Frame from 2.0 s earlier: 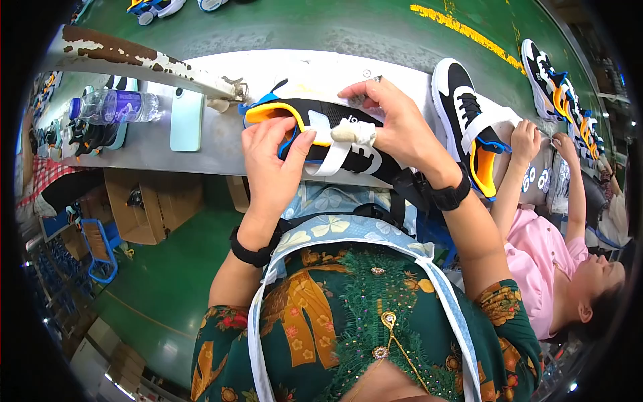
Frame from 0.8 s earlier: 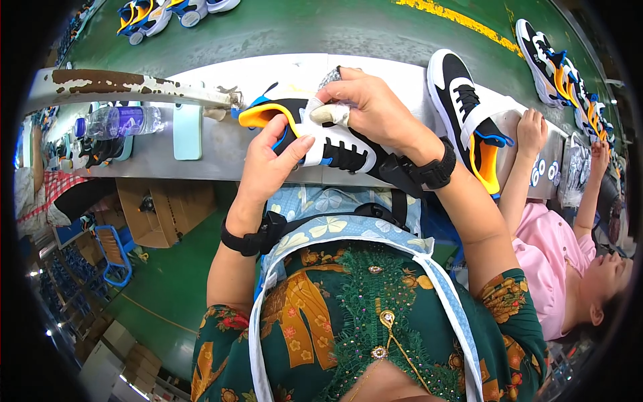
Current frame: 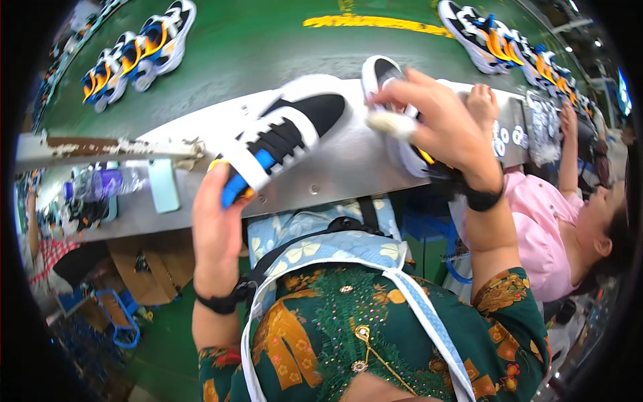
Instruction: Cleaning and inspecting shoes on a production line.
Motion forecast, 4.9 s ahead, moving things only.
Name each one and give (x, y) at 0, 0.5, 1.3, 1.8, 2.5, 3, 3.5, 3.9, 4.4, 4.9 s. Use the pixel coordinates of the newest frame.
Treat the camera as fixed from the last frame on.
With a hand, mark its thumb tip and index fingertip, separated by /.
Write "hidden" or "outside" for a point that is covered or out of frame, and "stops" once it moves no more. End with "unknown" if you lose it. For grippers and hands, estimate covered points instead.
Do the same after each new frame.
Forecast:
black and white sneaker with yellow lining: (281, 136) (256, 126) (256, 126) (256, 126) (256, 126) (256, 126) (256, 126) (256, 126) outside (212, 10)
black and white sneaker with yellow lining: (394, 106) (371, 157) (351, 171) (366, 163) (367, 159) (359, 160) (339, 149) (311, 148) outside (249, 11)
black and white sneaker with yellow lining: (472, 38) (472, 38) (472, 38) (472, 38) (472, 38) (472, 38) (472, 38) (472, 38) (472, 38) (429, 38)
black and white sneaker with yellow lining: (499, 42) (499, 42) (499, 42) (499, 42) (499, 42) (499, 42) (499, 42) (499, 42) (499, 42) (463, 63)
left hand: (219, 167)/(233, 153) (290, 178)/(303, 153) (329, 185)/(324, 178) (343, 212)/(340, 202) (346, 192)/(338, 198) (343, 194)/(336, 196) (320, 188)/(310, 194) (257, 193)/(244, 158) (223, 14)/(217, 4) (285, 92)/(286, 80)
right hand: (377, 125)/(379, 105) (361, 231)/(357, 218) (343, 101)/(346, 107) (404, 121)/(388, 151) (386, 186)/(380, 201) (365, 197)/(358, 211) (362, 203)/(356, 210) (361, 195)/(358, 197) (473, 69)/(477, 58) (452, 74)/(446, 60)

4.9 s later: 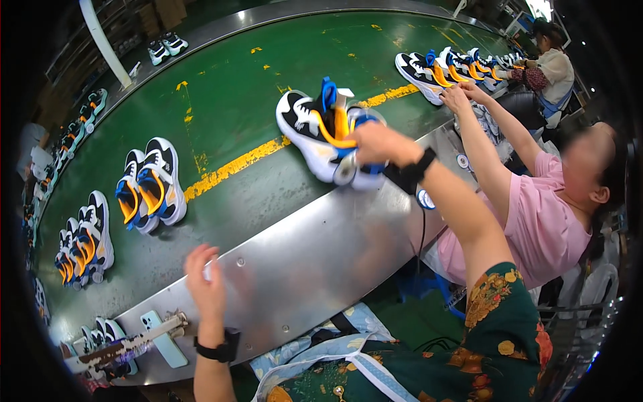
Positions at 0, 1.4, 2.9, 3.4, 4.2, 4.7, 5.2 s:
black and white sneaker with yellow lining: (316, 136) (269, 315) (287, 310) (270, 340) (250, 321) (256, 333) (240, 325)
black and white sneaker with yellow lining: (360, 141) (349, 216) stops
left hand: (214, 262)/(211, 250) (283, 329)/(274, 312) (292, 360)/(299, 357) (282, 365)/(276, 357) (237, 326)/(241, 321) (243, 332)/(251, 324) (233, 320)/(225, 306)
right hand: (355, 159)/(345, 145) (309, 303)/(279, 275) (270, 255)/(271, 247) (273, 264)/(277, 254) (287, 246)/(285, 234) (302, 329)/(264, 305) (276, 349)/(243, 321)

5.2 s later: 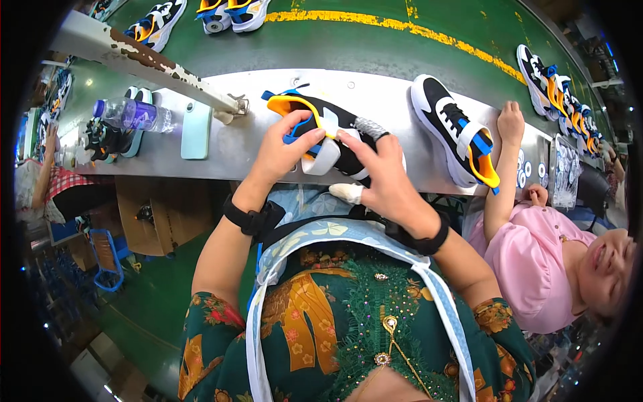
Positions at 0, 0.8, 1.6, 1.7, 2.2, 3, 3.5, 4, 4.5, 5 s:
black and white sneaker with yellow lining: (332, 139) (332, 149) (325, 147) (304, 125) (295, 102) stops
black and white sneaker with yellow lining: (453, 132) (453, 132) (453, 132) (441, 128) (357, 127) (357, 141) (359, 157) (358, 153) (361, 151) (367, 141)
left hand: (320, 134)/(314, 119) (312, 137)/(311, 122) (277, 124)/(279, 121) (247, 117)/(259, 114) (351, 170)/(365, 141) (383, 167)/(395, 153) (403, 139)/(403, 141) (386, 157)/(396, 150) (386, 160)/(396, 154) (368, 175)/(354, 147)
right hand: (341, 191)/(343, 135) (342, 123)/(341, 117) (413, 122)/(414, 113) (467, 152)/(471, 147) (363, 201)/(368, 188) (394, 153)/(386, 172) (436, 127)/(423, 135) (408, 169)/(398, 180) (393, 183)/(387, 195) (401, 182)/(401, 181)

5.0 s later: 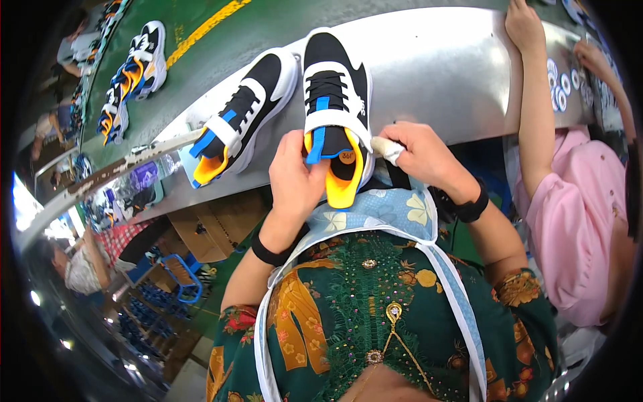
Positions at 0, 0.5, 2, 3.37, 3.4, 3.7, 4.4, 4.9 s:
black and white sneaker with yellow lining: (244, 117) (244, 117) (188, 1) (166, 42) stops
black and white sneaker with yellow lining: (335, 113) (336, 133) outside (201, 13) stops
black and white sneaker with yellow lining: outside outside outside (314, 83) (308, 90) (316, 94) (330, 115) (320, 134)
left hand: (334, 157)/(308, 135) (318, 173)/(314, 165) (205, 7)/(194, 6) (296, 118)/(278, 92) (292, 129)/(275, 100) (308, 149)/(290, 125) (286, 146)/(262, 115) (312, 183)/(311, 163)
right hand: (381, 150)/(383, 146) (333, 57)/(315, 45) outside (421, 141)/(397, 113) (427, 149)/(407, 122) (289, 126)/(295, 59) (339, 146)/(298, 106) (277, 96)/(261, 88)

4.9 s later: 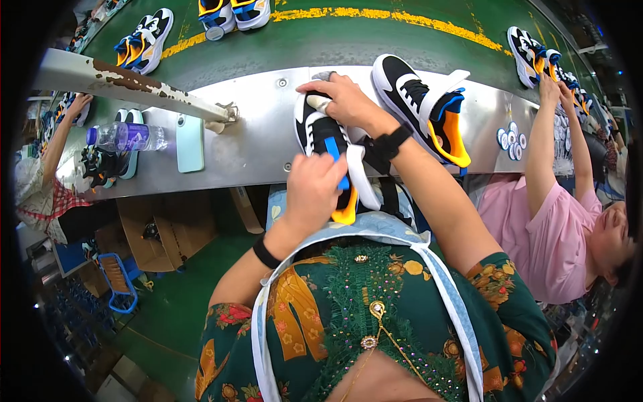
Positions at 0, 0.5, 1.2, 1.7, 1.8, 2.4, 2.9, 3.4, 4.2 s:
black and white sneaker with yellow lining: (330, 151) (322, 144) (328, 137) (336, 139) (333, 143) (338, 151) (306, 137) (317, 140) (314, 141)
left hand: (336, 184)/(347, 162) (320, 183)/(311, 148) (319, 123)/(328, 112) (325, 136)/(341, 117) (328, 168)/(342, 139) (319, 188)/(307, 149) (259, 134)/(263, 116) (295, 128)/(295, 126) (295, 130)/(301, 122)
right hand: (313, 101)/(300, 89) (372, 159)/(348, 115) (336, 133)/(340, 106) (353, 161)/(351, 113) (360, 178)/(355, 130) (332, 86)/(329, 73) (334, 159)/(314, 102) (317, 174)/(305, 137) (314, 115)/(313, 109)

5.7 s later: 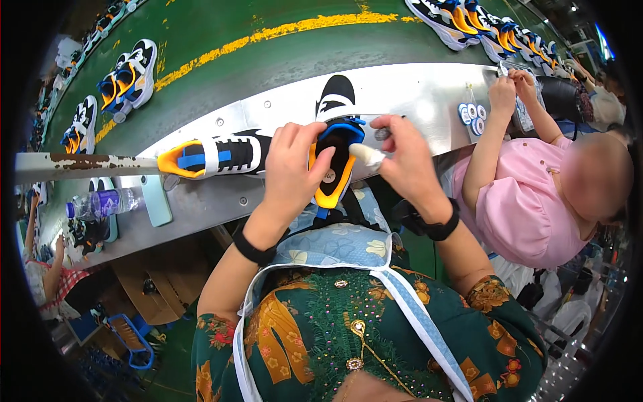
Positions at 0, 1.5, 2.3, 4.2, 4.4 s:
black and white sneaker with yellow lining: (216, 157) (216, 157) (216, 157) (233, 148) (239, 126)
black and white sneaker with yellow lining: (335, 141) (321, 150) (319, 149) (258, 197) (251, 177)
left hand: (325, 149)/(321, 131) (334, 146)/(344, 132) (335, 151)/(346, 142) (207, 190)/(203, 174) (206, 151)/(210, 127)
right hand: (360, 150)/(373, 129) (368, 145)/(358, 158) (348, 171)/(338, 180) (356, 167)/(352, 162) (354, 163)/(348, 159)

